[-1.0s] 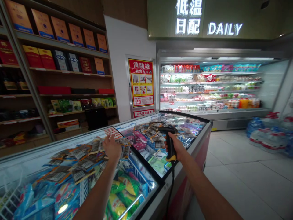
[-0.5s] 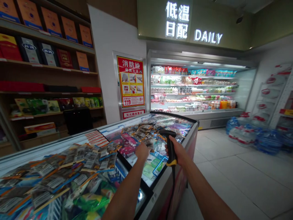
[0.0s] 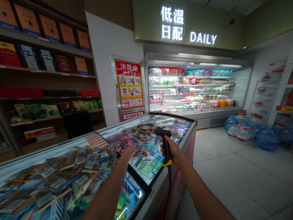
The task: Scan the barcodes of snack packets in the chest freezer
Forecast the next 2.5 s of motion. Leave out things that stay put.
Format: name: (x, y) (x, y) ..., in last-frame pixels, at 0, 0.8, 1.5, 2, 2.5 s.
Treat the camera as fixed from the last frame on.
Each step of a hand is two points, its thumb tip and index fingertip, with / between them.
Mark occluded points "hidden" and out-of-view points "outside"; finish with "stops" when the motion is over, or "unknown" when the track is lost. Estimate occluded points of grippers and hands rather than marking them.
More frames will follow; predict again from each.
black and yellow barcode scanner: (166, 145) (157, 154) (158, 150) (158, 148) (154, 148)
small dark snack packet: (141, 151) (139, 146) (137, 142) stops
right hand: (165, 136)/(162, 141) (155, 141)/(152, 148) (156, 139)/(153, 144) (156, 136)/(152, 142) (152, 136)/(148, 143)

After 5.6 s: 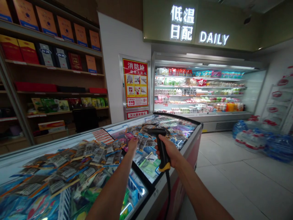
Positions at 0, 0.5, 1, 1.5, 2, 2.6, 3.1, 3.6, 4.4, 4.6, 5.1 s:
black and yellow barcode scanner: (162, 147) (166, 148) (168, 152) (165, 151) (163, 152) (159, 154) (169, 153) (176, 158) (173, 152) (167, 149) (151, 149)
small dark snack packet: (141, 140) (141, 136) (147, 143) (135, 139) (134, 138) (111, 147) hidden hidden hidden hidden hidden
small clear-edged snack packet: hidden hidden hidden hidden hidden hidden hidden hidden (152, 141) (150, 142) (136, 132)
left hand: (138, 139)/(140, 138) (138, 138)/(141, 133) (146, 146)/(143, 139) (138, 143)/(136, 135) (135, 143)/(135, 133) (113, 150)/(113, 143) (121, 153)/(124, 146) (113, 157)/(117, 152) (147, 142)/(150, 139) (147, 145)/(149, 142) (134, 138)/(133, 134)
right hand: (159, 135)/(156, 141) (164, 135)/(160, 141) (166, 139)/(163, 145) (162, 139)/(159, 145) (160, 139)/(157, 145) (157, 140)/(154, 147) (166, 142)/(163, 148) (174, 144)/(171, 151) (173, 141)/(169, 145) (168, 138)/(164, 143) (153, 139)/(148, 144)

